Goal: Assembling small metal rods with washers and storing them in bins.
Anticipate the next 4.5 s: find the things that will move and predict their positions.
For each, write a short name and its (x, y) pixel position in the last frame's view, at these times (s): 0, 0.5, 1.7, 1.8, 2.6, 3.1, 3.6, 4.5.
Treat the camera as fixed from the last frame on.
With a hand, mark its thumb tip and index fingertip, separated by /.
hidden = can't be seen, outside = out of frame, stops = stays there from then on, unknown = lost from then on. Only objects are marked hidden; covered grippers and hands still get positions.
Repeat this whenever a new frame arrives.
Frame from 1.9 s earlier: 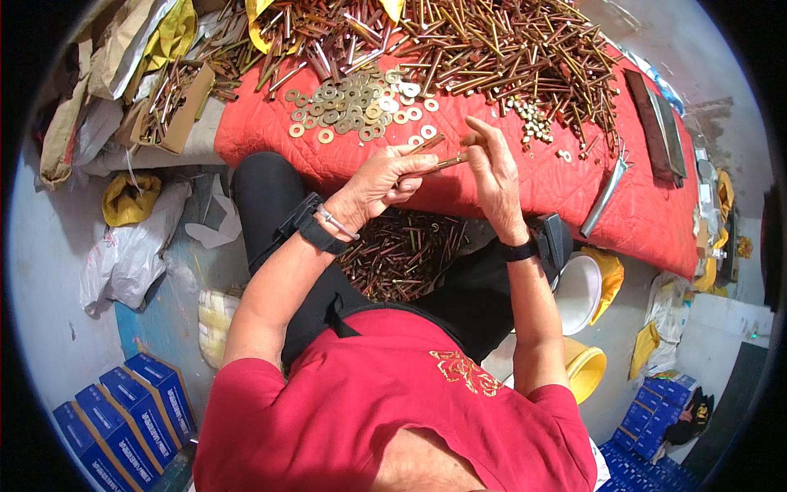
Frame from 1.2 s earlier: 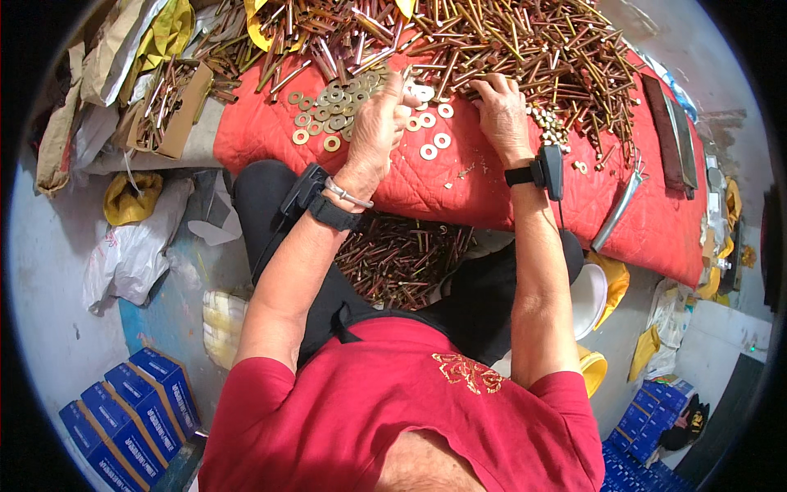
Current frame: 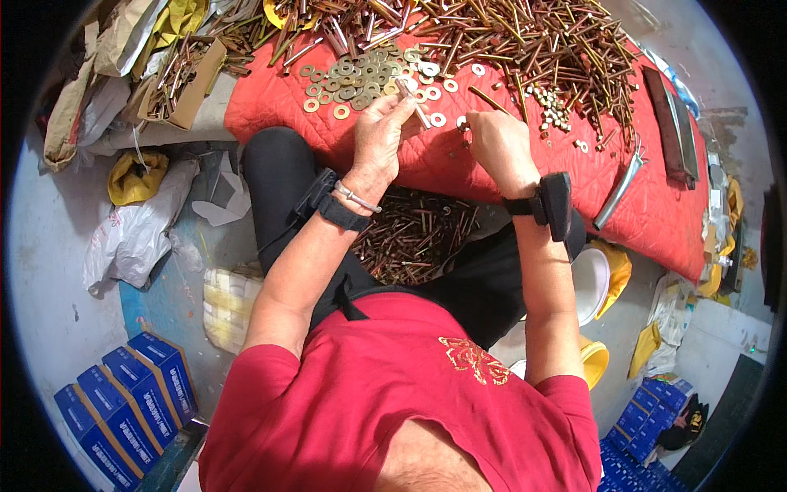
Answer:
copper-colored metal sleeve: (414, 106) (424, 107) (470, 136) (473, 138) (460, 150) (457, 159) (466, 156) (463, 153)
brass-colored bolt rod: (467, 129) (472, 125) (481, 128) (486, 130) (480, 146) stops
small metal nut: hidden hidden (521, 131) (513, 131) (493, 144) (493, 153) stops
left hand: (410, 99)/(417, 100) (412, 101)/(418, 97) (458, 135)/(469, 146) (462, 136)/(472, 148) (460, 141)/(458, 153) (456, 145)/(459, 161) (463, 148)/(456, 162) (459, 158)/(456, 152)
right hand: (472, 130)/(474, 128) (478, 134)/(473, 125) (527, 134)/(528, 131) (518, 133)/(519, 130) (496, 144)/(492, 139) (494, 154)/(492, 145) (496, 152)/(492, 150) (490, 146)/(492, 118)

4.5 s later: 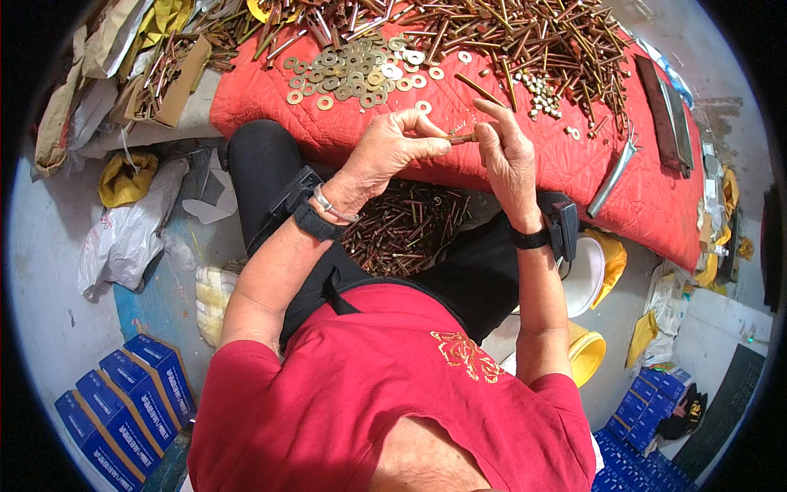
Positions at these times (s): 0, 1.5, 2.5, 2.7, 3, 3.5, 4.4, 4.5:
copper-colored metal sleeve: (450, 140) (442, 143) (440, 141) (438, 170) hidden hidden hidden hidden
long brass-colored bolt rod: (481, 91) (481, 91) (481, 91) (481, 91) (474, 85) (447, 107) (450, 111) (454, 112)
flat metal washer: (423, 107) (423, 107) (423, 107) (423, 107) (423, 107) (423, 107) (438, 109) (441, 103)
copper-colored metal sleeve: hidden hidden hidden hidden hidden (323, 27) (397, 76) (405, 78)
left hand: (445, 145)/(442, 139) (437, 140)/(433, 142) (432, 139)/(429, 143) (437, 176)/(427, 163) (306, 41)/(295, 34) (325, 38)/(319, 38) (386, 81)/(401, 78) (395, 84)/(411, 79)
right hand: (477, 133)/(479, 104) (463, 135)/(467, 108) (454, 125)/(448, 109) (445, 146)/(432, 146) (483, 93)/(486, 84) (457, 115)/(445, 103) (454, 117)/(450, 106) (457, 118)/(452, 103)

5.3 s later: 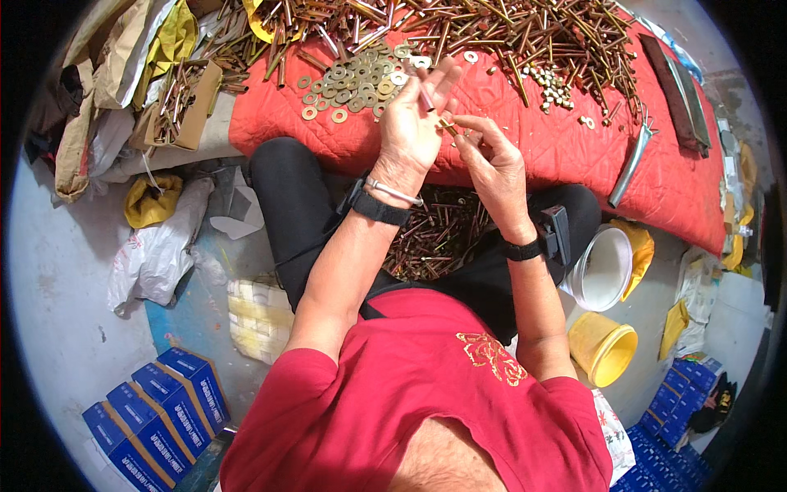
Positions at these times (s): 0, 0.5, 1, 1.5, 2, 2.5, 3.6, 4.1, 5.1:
long brass-colored bolt rod: (455, 133) (466, 127) (463, 122) (444, 91) (471, 127) (475, 149) (474, 142) (471, 144) (468, 146)
flat metal washer: (443, 123) (464, 124) hidden hidden hidden hidden hidden hidden hidden
copper-colored metal sleeve: (425, 96) (448, 104) (452, 111) (438, 105) (454, 135) (446, 160) (459, 145) stops
small metal nut: hidden hidden hidden (489, 79) (482, 123) (488, 145) (487, 139) (484, 141) hidden
left hand: (410, 75)/(428, 67) (433, 86)/(452, 88) (458, 116)/(469, 116) (433, 104)/(448, 116) (453, 128)/(460, 144) (461, 146)/(465, 170) (459, 144)/(454, 143) (456, 145)/(451, 145) (454, 146)/(450, 148)
right hand: (459, 140)/(456, 123) (468, 132)/(467, 118) (488, 81)/(469, 70) (489, 84)/(488, 75) (488, 126)/(486, 114) (487, 133)/(484, 133) (491, 131)/(489, 112) (484, 135)/(480, 104) (478, 134)/(483, 99)

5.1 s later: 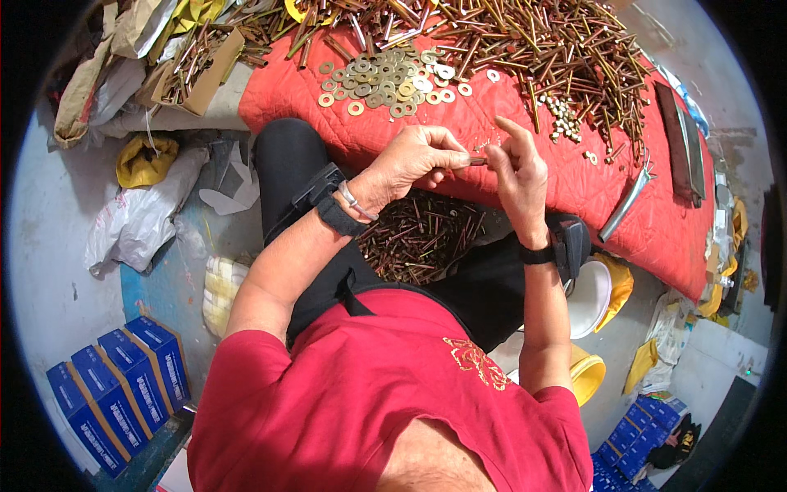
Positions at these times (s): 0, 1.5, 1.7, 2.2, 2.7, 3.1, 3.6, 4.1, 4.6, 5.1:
long brass-colored bolt rod: (481, 160) (438, 187) hidden hidden hidden hidden hidden hidden hidden hidden
copper-colored metal sleeve: (472, 160) (430, 191) hidden hidden hidden hidden hidden hidden hidden hidden
brass-colored bolt rod: (534, 108) (534, 108) (531, 98) (533, 119) (490, 107) (481, 126) (487, 120) (480, 132) (477, 116) (474, 101)
flat metal washer: (465, 90) (465, 90) (465, 90) (465, 90) (465, 90) (477, 114) (481, 117) (474, 121) hidden hidden
copper-colored metal sleeve: hidden hidden hidden hidden (349, 32) (415, 76) (435, 94) (457, 109) (473, 119) (459, 112)
copper-colored metal sleeve: hidden hidden hidden hidden (338, 41) (391, 88) (412, 109) (430, 116) (465, 134) (442, 128)
left hand: (466, 157)/(461, 158) (436, 141)/(435, 150) (358, 35)/(348, 48) (334, 23)/(328, 38) (347, 21)/(353, 29) (399, 69)/(408, 67) (429, 90)/(431, 84) (448, 102)/(450, 95) (474, 130)/(478, 129) (453, 107)/(465, 114)
right hand: (490, 150)/(502, 117) (479, 156)/(473, 139) (533, 111)/(540, 103) (535, 119)/(538, 117) (493, 115)/(493, 105) (487, 113)/(488, 115) (491, 128)/(486, 119) (486, 138)/(483, 121) (492, 113)/(497, 101) (555, 137)/(554, 129)

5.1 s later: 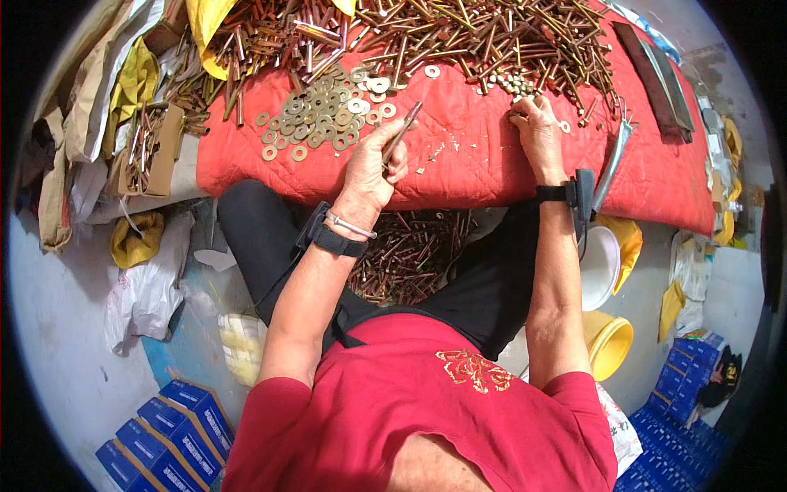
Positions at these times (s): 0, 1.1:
brass-colored bolt rod: (414, 111) (432, 166)
copper-colored metal sleeve: (405, 125) (414, 171)
small metal nut: (513, 113) (452, 153)
left hand: (396, 122)/(411, 125) (413, 159)/(413, 166)
right hand: (518, 117)/(514, 108) (456, 146)/(452, 154)

